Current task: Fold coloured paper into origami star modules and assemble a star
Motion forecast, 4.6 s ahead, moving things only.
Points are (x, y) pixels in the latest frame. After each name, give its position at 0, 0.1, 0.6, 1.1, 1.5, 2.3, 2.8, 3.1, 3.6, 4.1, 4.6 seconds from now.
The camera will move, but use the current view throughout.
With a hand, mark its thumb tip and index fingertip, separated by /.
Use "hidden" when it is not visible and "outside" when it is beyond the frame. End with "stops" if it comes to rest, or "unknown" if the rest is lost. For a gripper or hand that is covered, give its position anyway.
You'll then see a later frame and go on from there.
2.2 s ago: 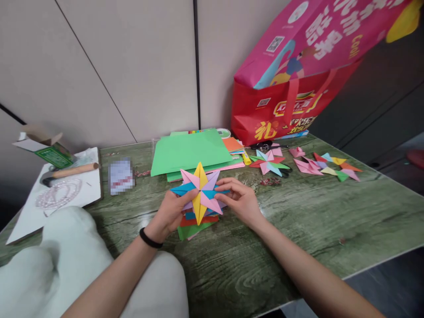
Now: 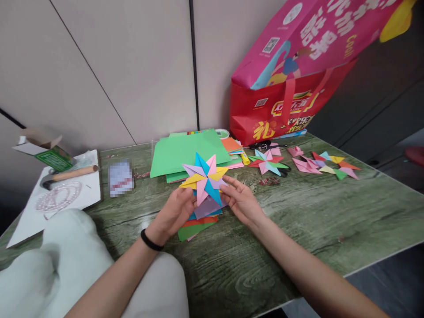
eight-pointed yellow, blue, pink and lilac origami star: (207, 178) (205, 180) (201, 186) (200, 190) (199, 191) (200, 192) (197, 190) (198, 190) (198, 189) stops
left hand: (193, 187)/(204, 179) (203, 192)/(205, 182) (201, 189)/(203, 183) (201, 190)/(202, 185) (200, 191)/(202, 189) (202, 192)/(202, 190) (200, 188)/(199, 186) (200, 189)/(200, 186) (200, 189)/(201, 187) (203, 194)/(202, 190) (201, 193)/(198, 194)
right hand: (221, 186)/(222, 178) (218, 189)/(221, 180) (222, 189)/(221, 183) (219, 193)/(214, 190) (216, 202)/(213, 193) (211, 211)/(210, 195) (206, 217)/(208, 189) (201, 224)/(207, 190) (199, 227)/(207, 188) (202, 222)/(210, 185) (210, 201)/(209, 200)

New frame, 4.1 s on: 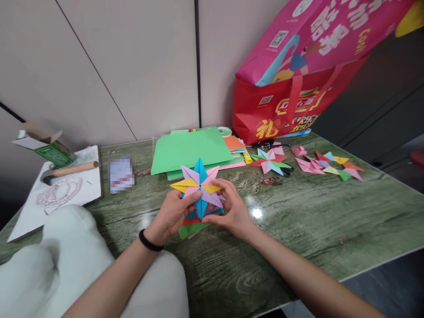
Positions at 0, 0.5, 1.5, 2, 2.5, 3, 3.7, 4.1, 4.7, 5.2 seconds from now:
eight-pointed yellow, blue, pink and lilac origami star: (200, 185) (198, 185) (202, 182) (202, 179) (202, 180) (201, 184) (200, 187) (205, 178) (197, 183) (199, 185)
left hand: (205, 193)/(203, 188) (203, 192)/(200, 193) (202, 187)/(203, 192) (205, 190)/(205, 194) (204, 186)/(203, 195) (204, 191)/(202, 192) (207, 198)/(202, 193) (199, 186)/(200, 183) (202, 190)/(199, 190) (203, 192)/(199, 193)
right hand: (203, 221)/(212, 184) (211, 200)/(211, 198) (203, 214)/(207, 205) (205, 212)/(206, 204) (204, 210)/(207, 201) (224, 187)/(224, 181) (218, 194)/(219, 192) (219, 189)/(220, 187) (216, 198)/(214, 193) (220, 196)/(214, 191)

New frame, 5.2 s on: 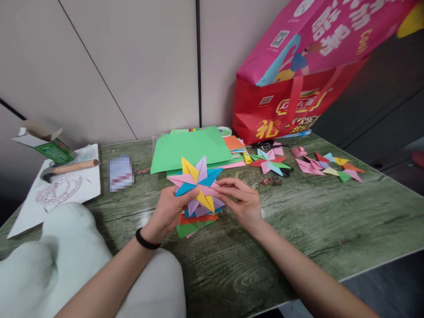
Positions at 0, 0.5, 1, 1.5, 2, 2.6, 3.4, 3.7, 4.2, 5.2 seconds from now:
eight-pointed yellow, blue, pink and lilac origami star: (197, 185) (198, 184) (203, 179) (199, 182) (197, 186) (199, 188) (198, 191) (198, 193) (201, 196) (204, 199)
left hand: (202, 192)/(198, 193) (203, 191)/(199, 191) (190, 182)/(204, 178) (199, 185)/(200, 184) (204, 191)/(203, 181) (206, 194)/(205, 184) (205, 197)/(202, 188) (206, 198)/(201, 192) (208, 202)/(202, 199) (209, 205)/(201, 203)
right hand: (218, 195)/(213, 190) (218, 195)/(214, 189) (223, 190)/(221, 184) (215, 201)/(214, 195) (223, 192)/(224, 174) (220, 195)/(217, 189) (220, 193)/(221, 185) (210, 204)/(210, 198) (207, 205)/(208, 198) (217, 190)/(216, 188)

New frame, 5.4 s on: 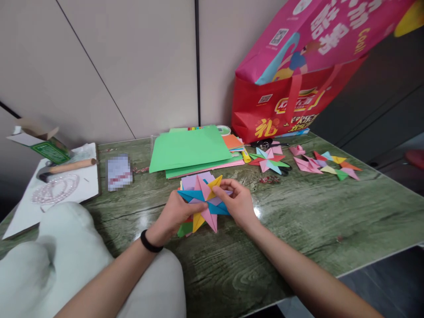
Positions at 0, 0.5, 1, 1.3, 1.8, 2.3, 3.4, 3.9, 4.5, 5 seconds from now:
eight-pointed yellow, blue, pink and lilac origami star: (207, 201) (208, 205) (207, 203) (207, 203) (206, 206) (205, 202) (206, 204) (205, 204) (214, 188) (208, 194)
left hand: (209, 206)/(195, 208) (210, 210)/(195, 213) (210, 208)/(196, 210) (209, 208)/(194, 211) (207, 210)/(199, 209) (206, 196)/(201, 205) (209, 202)/(201, 209) (208, 201)/(201, 209) (210, 194)/(212, 186) (211, 197)/(208, 194)
right hand: (213, 188)/(217, 187) (217, 186)/(219, 195) (211, 194)/(217, 194) (210, 198)/(212, 192) (208, 204)/(206, 197) (206, 209)/(206, 193) (207, 208)/(205, 199) (206, 209)/(206, 199) (216, 187)/(218, 184) (210, 194)/(210, 190)

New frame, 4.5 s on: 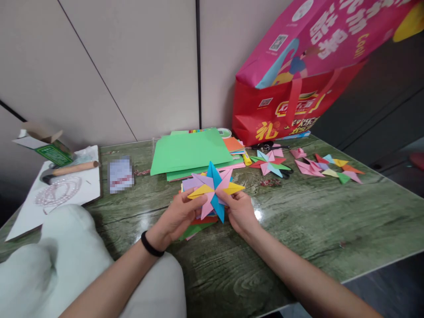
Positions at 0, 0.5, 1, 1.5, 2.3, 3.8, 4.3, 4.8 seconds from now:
eight-pointed yellow, blue, pink and lilac origami star: (215, 192) (209, 198) (205, 198) (209, 203) (209, 203) (218, 157) (211, 157) (196, 177)
left hand: (211, 198)/(213, 190) (212, 201)/(209, 198) (208, 200)/(206, 196) (212, 205)/(210, 199) (210, 197)/(210, 199) (224, 158)/(220, 155) (218, 160)/(214, 156) (203, 177)/(201, 173)
right hand: (217, 191)/(219, 187) (211, 198)/(211, 193) (224, 185)/(224, 183) (226, 185)/(228, 193) (211, 204)/(212, 197) unknown

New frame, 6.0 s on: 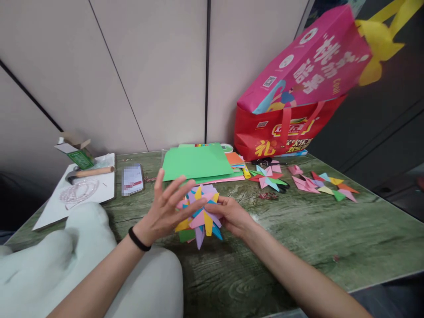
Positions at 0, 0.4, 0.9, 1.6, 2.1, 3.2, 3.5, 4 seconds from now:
left hand: (191, 206)/(202, 202) (178, 194)/(188, 207) (197, 215)/(199, 214) (194, 211)/(195, 213) (198, 224)/(198, 216) (199, 220)/(199, 209) (199, 217)/(201, 212) (198, 219)/(198, 218)
right hand: (204, 208)/(203, 204) (207, 210)/(204, 201) (202, 211)/(199, 193) (201, 217)/(199, 205) (204, 216)/(202, 204) (204, 210)/(201, 200) (203, 210)/(201, 200) (200, 216)/(199, 206)

